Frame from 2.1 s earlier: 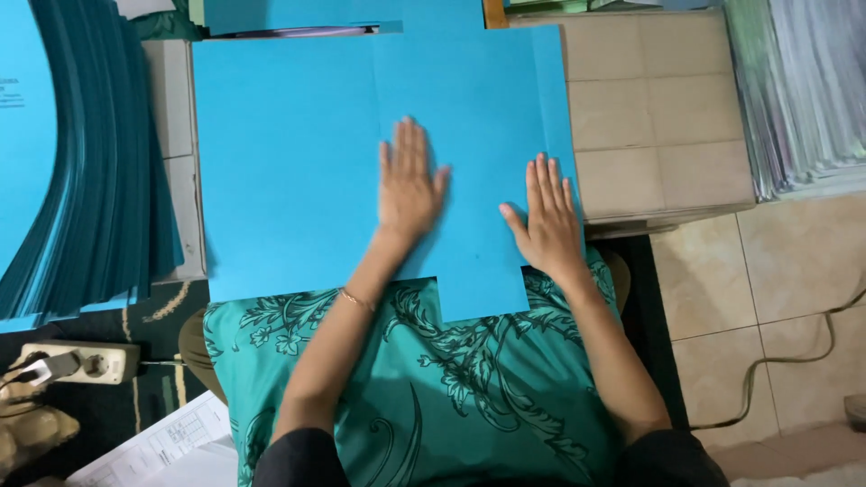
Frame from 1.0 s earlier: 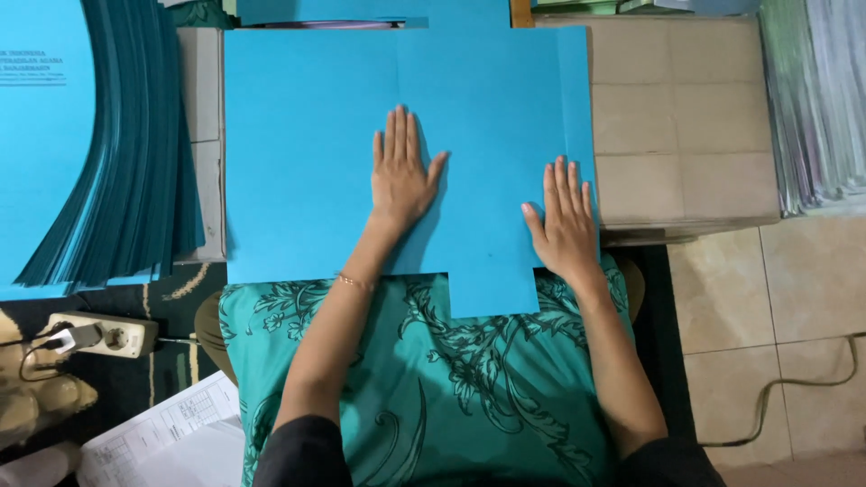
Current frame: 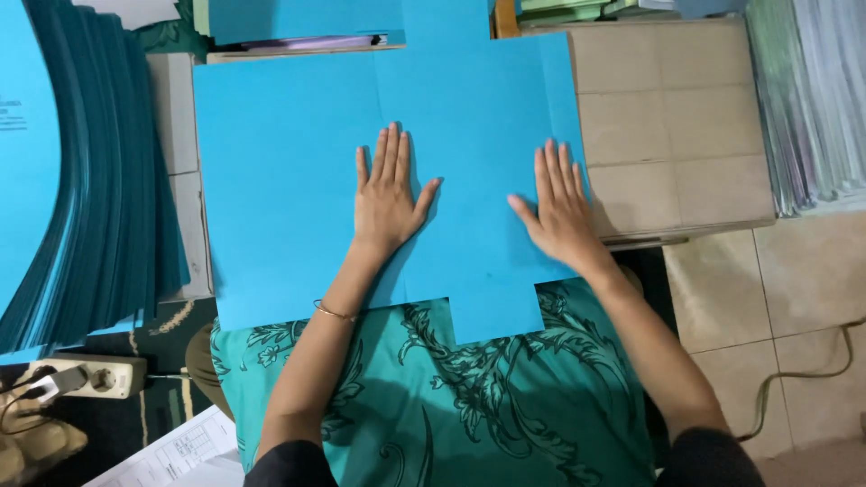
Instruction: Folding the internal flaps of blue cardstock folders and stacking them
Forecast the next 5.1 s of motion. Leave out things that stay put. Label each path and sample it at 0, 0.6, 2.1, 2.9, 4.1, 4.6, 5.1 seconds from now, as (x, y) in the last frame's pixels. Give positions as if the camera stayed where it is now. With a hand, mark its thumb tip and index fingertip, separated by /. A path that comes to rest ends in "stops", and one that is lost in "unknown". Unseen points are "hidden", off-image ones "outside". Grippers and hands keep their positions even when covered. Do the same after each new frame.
blue cardstock folder: (395, 176) (392, 174) (385, 180) outside outside stops
blue cardstock folder: (24, 162) (24, 162) (24, 162) (24, 162) (24, 162) (13, 120) (265, 80)
left hand: (438, 180)/(401, 133) (440, 179)/(402, 130) (392, 290)/(412, 265) (354, 22)/outside (221, 124)/(154, 77) (105, 217)/(78, 203) (349, 207)/(350, 197)
right hand: (514, 199)/(542, 149) (493, 101)/(527, 59) (589, 197)/(596, 181) outside (398, 15)/(386, 6) (201, 173)/(192, 173) (381, 122)/(401, 101)

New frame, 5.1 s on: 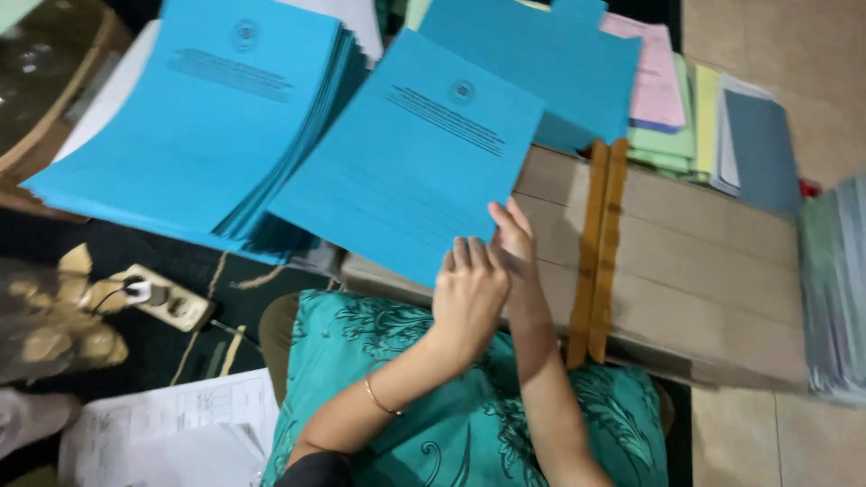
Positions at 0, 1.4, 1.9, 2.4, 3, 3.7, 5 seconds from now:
blue cardstock folder: (413, 156) (497, 220) (495, 220) (490, 227) (481, 223) (483, 228) (482, 236)
left hand: (485, 257)/(484, 251) (358, 241)/(344, 223) (452, 244)/(431, 209) (522, 266)/(509, 228) (532, 185)/(521, 154) (523, 227)/(508, 191) (525, 229)/(509, 192)
right hand: (495, 211)/(510, 202) (627, 278)/(648, 259) (623, 276)/(644, 260) (569, 269)/(599, 245) (560, 268)/(600, 242) (540, 265)/(574, 243) (560, 154)/(599, 143)

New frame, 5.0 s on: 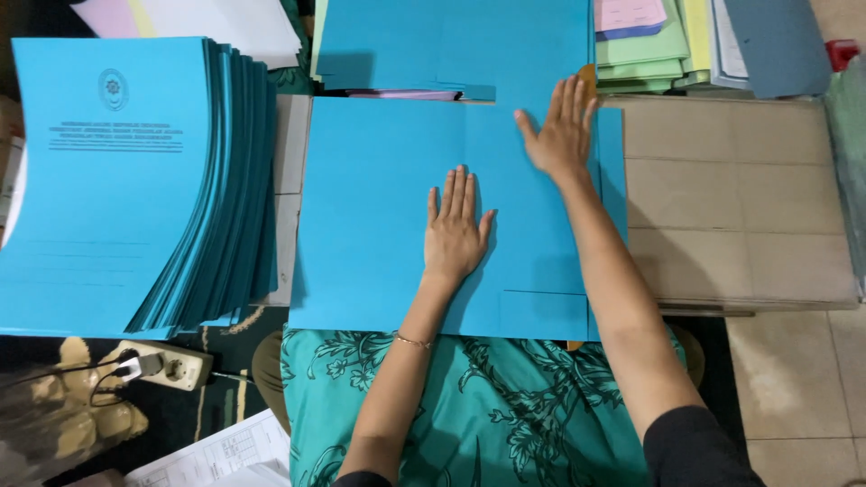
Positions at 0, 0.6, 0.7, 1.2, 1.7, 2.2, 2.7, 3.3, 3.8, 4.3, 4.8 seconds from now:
left hand: (493, 212)/(467, 175) (492, 211)/(466, 176) (491, 211)/(465, 176) (489, 212)/(465, 175) (482, 207)/(462, 173) (483, 208)/(464, 174) (485, 201)/(464, 168) (486, 202)/(464, 171) (519, 249)/(508, 203) (549, 360)/(555, 266) (601, 349)/(585, 273)
right hand: (520, 109)/(565, 79) (506, 111)/(545, 77) (504, 115)/(544, 82) (460, 162)/(479, 120) (530, 206)/(564, 172) (576, 192)/(613, 156) (577, 187)/(613, 153) (595, 290)/(610, 244) (587, 267)/(587, 223) (580, 259)/(586, 217) (581, 256)/(582, 220)

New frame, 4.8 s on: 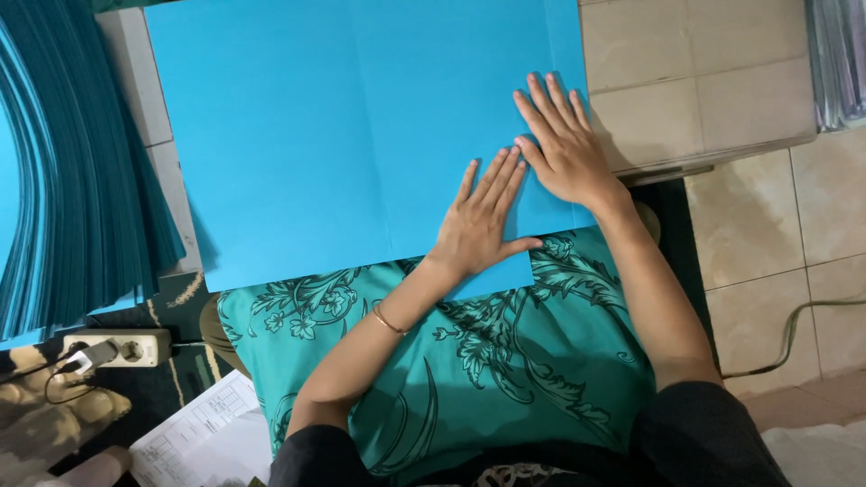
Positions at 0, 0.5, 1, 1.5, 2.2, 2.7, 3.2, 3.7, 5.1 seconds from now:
left hand: (545, 243)/(523, 161) (471, 262)/(443, 166) (412, 186)/(388, 134) (414, 187)/(389, 136) (411, 38)/outside (422, 120)/(378, 74) (431, 156)/(390, 107) (426, 138)/(376, 95) (448, 122)/(409, 73)
right hand: (520, 140)/(518, 94) (517, 139)/(516, 93) (443, 218)/(458, 154) (489, 182)/(503, 123) (510, 153)/(544, 93) (509, 154)/(542, 95) (504, 95)/(541, 30) (497, 48)/outside (497, 46)/outside

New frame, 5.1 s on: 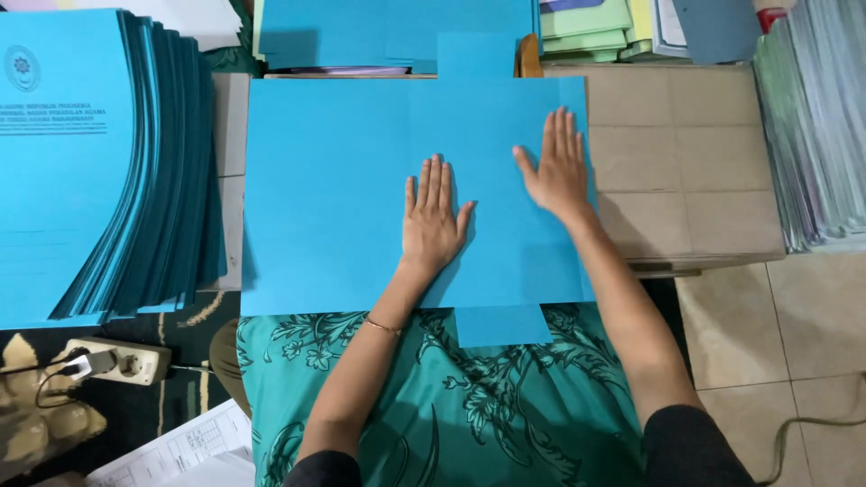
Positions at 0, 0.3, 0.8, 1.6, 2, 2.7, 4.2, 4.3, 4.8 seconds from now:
left hand: (474, 203)/(445, 164) (485, 186)/(464, 143) (496, 133)/(470, 95) (495, 125)/(472, 89) (486, 161)/(464, 126) (450, 181)/(415, 142) (454, 237)/(424, 193) stops
right hand: (515, 152)/(550, 117) (524, 121)/(562, 92) (501, 154)/(516, 114) (502, 227)/(529, 186) (489, 244)/(515, 201) (485, 250)/(516, 201) (510, 123)/(549, 86) (510, 106)/(549, 71) (516, 213)/(546, 173)

